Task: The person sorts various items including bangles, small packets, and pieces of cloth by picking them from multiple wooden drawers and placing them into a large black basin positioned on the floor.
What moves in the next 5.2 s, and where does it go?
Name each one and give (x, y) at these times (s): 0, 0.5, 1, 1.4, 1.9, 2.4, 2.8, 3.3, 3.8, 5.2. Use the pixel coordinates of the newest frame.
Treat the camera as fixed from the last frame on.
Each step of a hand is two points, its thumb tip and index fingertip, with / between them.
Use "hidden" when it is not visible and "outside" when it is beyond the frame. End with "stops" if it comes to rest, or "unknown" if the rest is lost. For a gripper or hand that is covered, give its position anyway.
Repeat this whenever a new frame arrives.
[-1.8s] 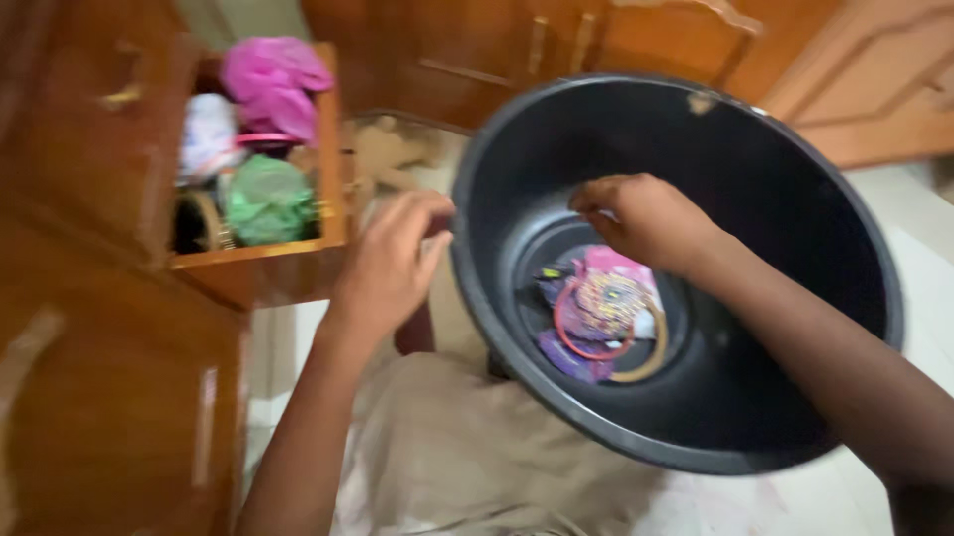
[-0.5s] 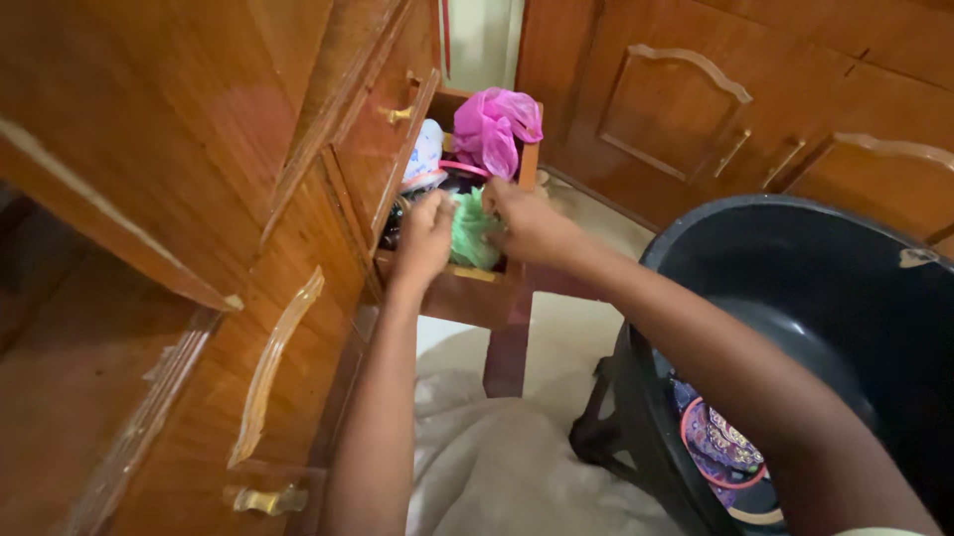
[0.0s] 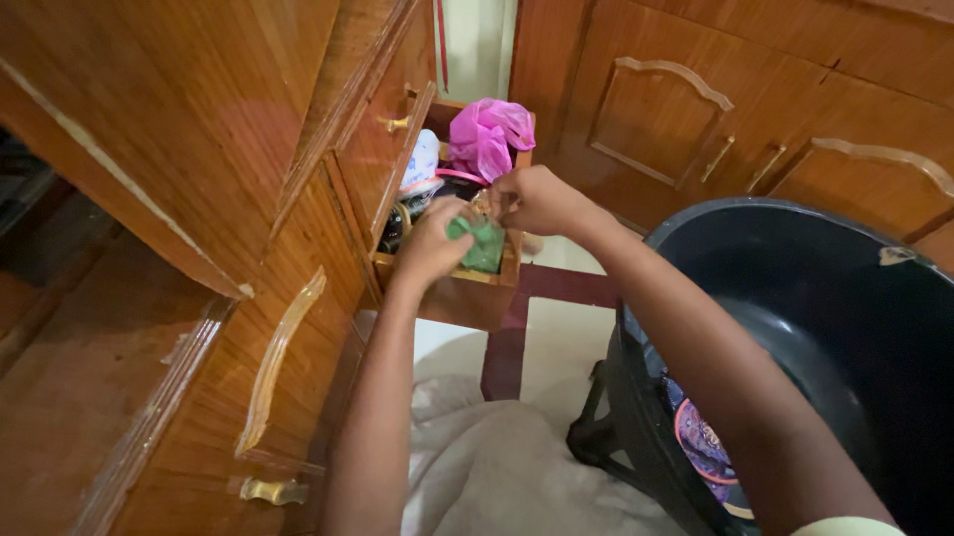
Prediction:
green plastic bag: (480, 241) (483, 238) (490, 217) (639, 267) (852, 373) (842, 411) (805, 417) (738, 414) (717, 430) (717, 430)
pink plastic bag: (489, 137) (489, 137) (489, 137) (489, 137) (489, 137) (489, 137) (489, 137) (489, 137) (489, 137) (471, 148)
left hand: (465, 231)/(466, 214) (481, 257)/(478, 210) (473, 194)/(484, 177) (637, 209)/(624, 197) (876, 313)/(879, 287) (863, 400)/(863, 385) (829, 382)/(843, 369) (749, 371)/(762, 352) (740, 340)/(739, 316) (475, 205)/(458, 195)
right hand: (507, 218)/(501, 211) (506, 194)/(498, 186) (534, 183)/(524, 169) (682, 244)/(688, 217) (867, 369)/(889, 343) (851, 400)/(884, 386) (836, 413)/(860, 391) (781, 415)/(779, 401) (788, 430)/(779, 411) (498, 165)/(496, 152)

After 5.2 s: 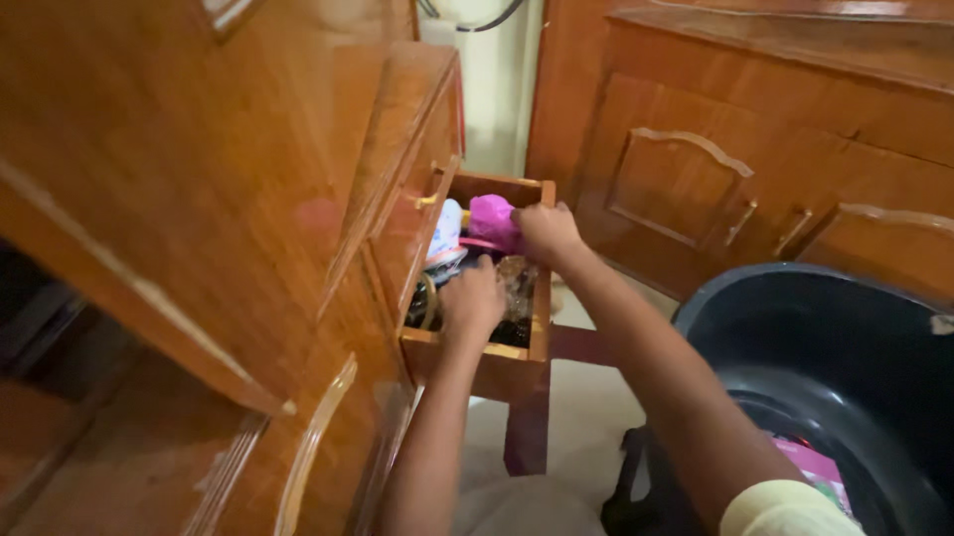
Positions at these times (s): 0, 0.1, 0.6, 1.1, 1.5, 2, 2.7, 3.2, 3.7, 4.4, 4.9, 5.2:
pink plastic bag: (493, 220) (491, 212) (601, 243) (855, 461) (895, 519) stops
white bag with blue print: (446, 231) (446, 231) (446, 231) (446, 231) (446, 231) (446, 231) (440, 239) (487, 177) (617, 236) (876, 426) (774, 423) (774, 423)
left hand: (501, 282)/(484, 271) (500, 282)/(483, 274) (496, 251)/(498, 244) (481, 280)/(483, 270) (566, 334)/(537, 322) (520, 329)/(514, 304) (521, 343)/(509, 329) (509, 325)/(505, 325) (531, 333)/(513, 279) (521, 325)/(502, 297) (522, 327)/(506, 302) (509, 330)/(500, 318)
right hand: (522, 239)/(519, 227) (517, 226)/(520, 213) (653, 251)/(644, 207) (925, 534)/outside (825, 398)/(820, 376) (494, 287)/(474, 251) (434, 258)/(443, 234) (515, 177)/(512, 161) (639, 254)/(651, 211) (880, 428)/(911, 392) (823, 474)/(823, 383) (731, 331)/(751, 299)

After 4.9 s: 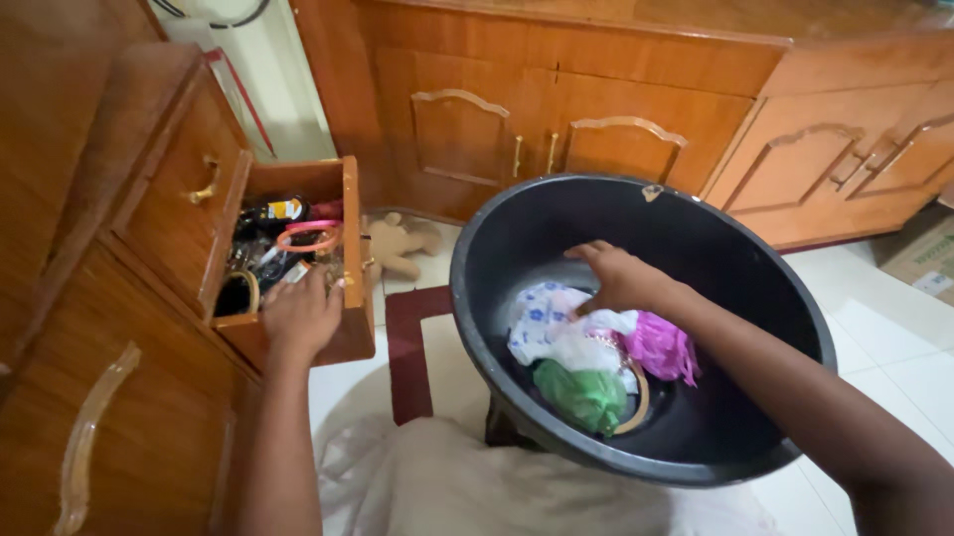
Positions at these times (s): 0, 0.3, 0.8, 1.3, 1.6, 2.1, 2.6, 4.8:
orange bangle: (309, 238) (309, 238) (299, 242) (298, 220) (336, 180) (594, 279) hidden (585, 394)
left hand: (339, 285)/(323, 268) (327, 290)/(319, 283) (330, 293)/(323, 301) (330, 299)/(320, 310) (318, 289)/(316, 295) (352, 281)/(336, 263) (606, 385)/(597, 353) (432, 431)/(422, 403)
right hand: (577, 319)/(567, 254) (476, 230)/(481, 201) (302, 240)/(286, 226) (285, 191)/(274, 188) (340, 171)/(339, 162) (589, 315)/(592, 303) (606, 382)/(606, 359) (711, 411)/(712, 364)

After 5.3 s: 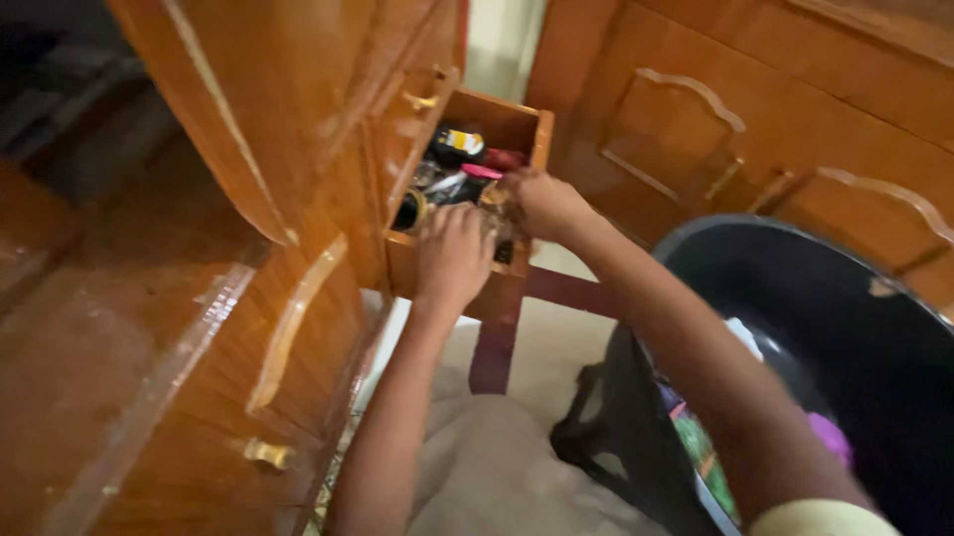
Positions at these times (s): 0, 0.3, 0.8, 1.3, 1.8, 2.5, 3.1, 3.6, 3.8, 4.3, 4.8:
pink bangle: (481, 173) (473, 168) (588, 122) (839, 355) (761, 494) stops
left hand: (493, 235)/(479, 214) (486, 231)/(477, 217) (487, 233)/(481, 223) (477, 218)/(466, 211) (473, 214)/(459, 207) (479, 217)/(467, 202) (510, 239)/(487, 199) (524, 232)/(503, 194) (505, 241)/(479, 199) (493, 257)/(460, 209) (484, 246)/(456, 205)
right hand: (509, 212)/(499, 190) (492, 184)/(488, 171) (581, 170)/(580, 162) (833, 387)/(831, 383) (820, 481)/(807, 444) (909, 460)/(910, 439) outside outside outside outside (896, 512)/(899, 485)

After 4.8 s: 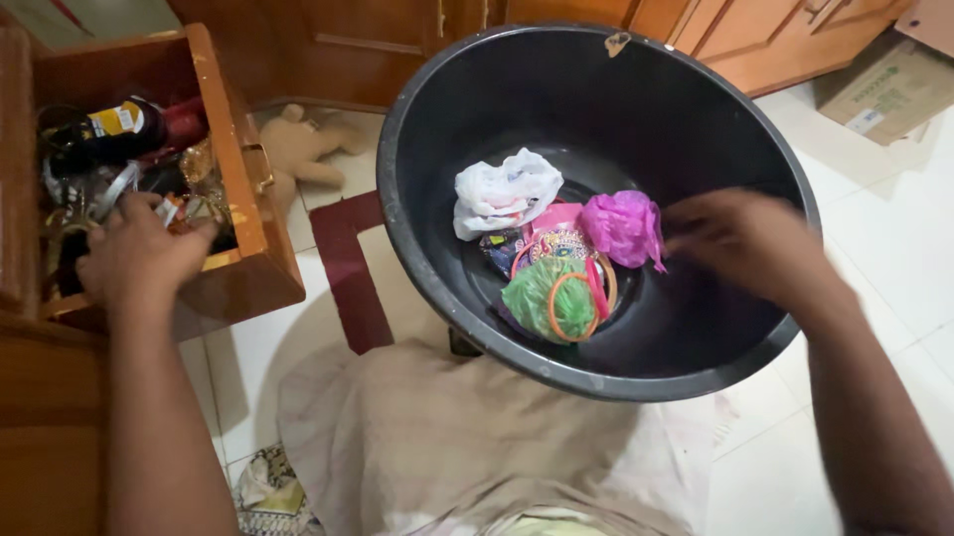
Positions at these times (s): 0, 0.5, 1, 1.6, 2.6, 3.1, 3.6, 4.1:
dark bottle with yellow label: (110, 127) (110, 127) (110, 127) (110, 127) (131, 82) (570, 212) (560, 252) (560, 252)
left hand: (214, 230)/(144, 203) (215, 228)/(142, 205) (223, 225)/(153, 204) (209, 235)/(149, 210) (220, 222)/(146, 209) (214, 226)/(142, 210) (189, 224)/(143, 204) (169, 248)/(86, 216)
right hand: (677, 247)/(673, 221) (559, 275)/(548, 263) (523, 247)/(519, 240) (191, 139)/(173, 133) (191, 117)/(112, 30) (569, 238)/(567, 187) (493, 181)/(488, 156) (185, 187)/(167, 185)

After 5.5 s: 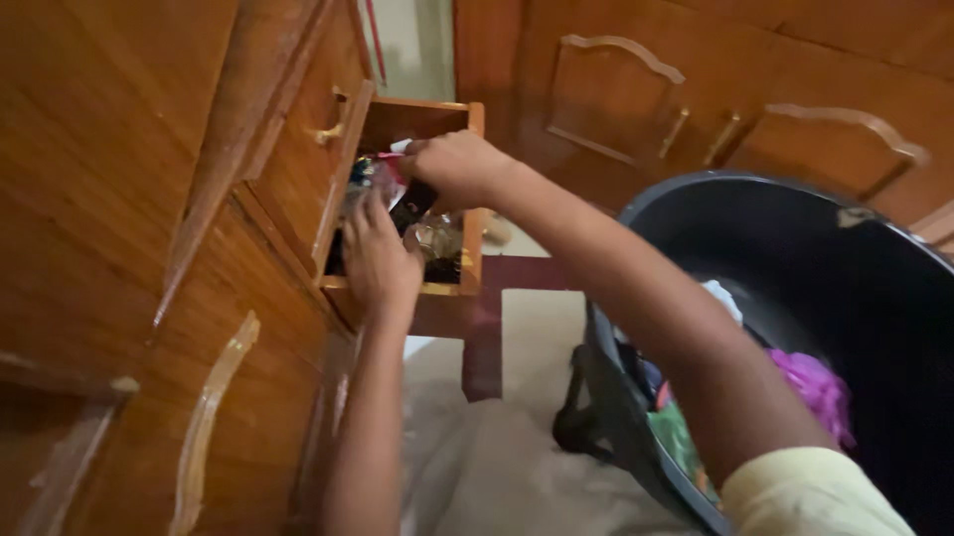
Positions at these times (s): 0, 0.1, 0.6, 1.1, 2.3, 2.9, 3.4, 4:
small black box: (414, 203) (441, 204) (750, 341) (707, 369) hidden hidden hidden hidden
left hand: (410, 236)/(377, 192) (429, 233)/(408, 191) (703, 354)/(719, 314) (690, 363)/(685, 344) (372, 236)/(369, 220) (389, 238)/(372, 222) (378, 231)/(373, 223) (394, 235)/(372, 222)
right hand: (436, 214)/(405, 177) (461, 215)/(437, 180) (779, 372)/(777, 329) (724, 377)/(717, 349) (403, 198)/(396, 195) (395, 153)/(397, 145) (363, 172)/(353, 142) (401, 163)/(386, 145)

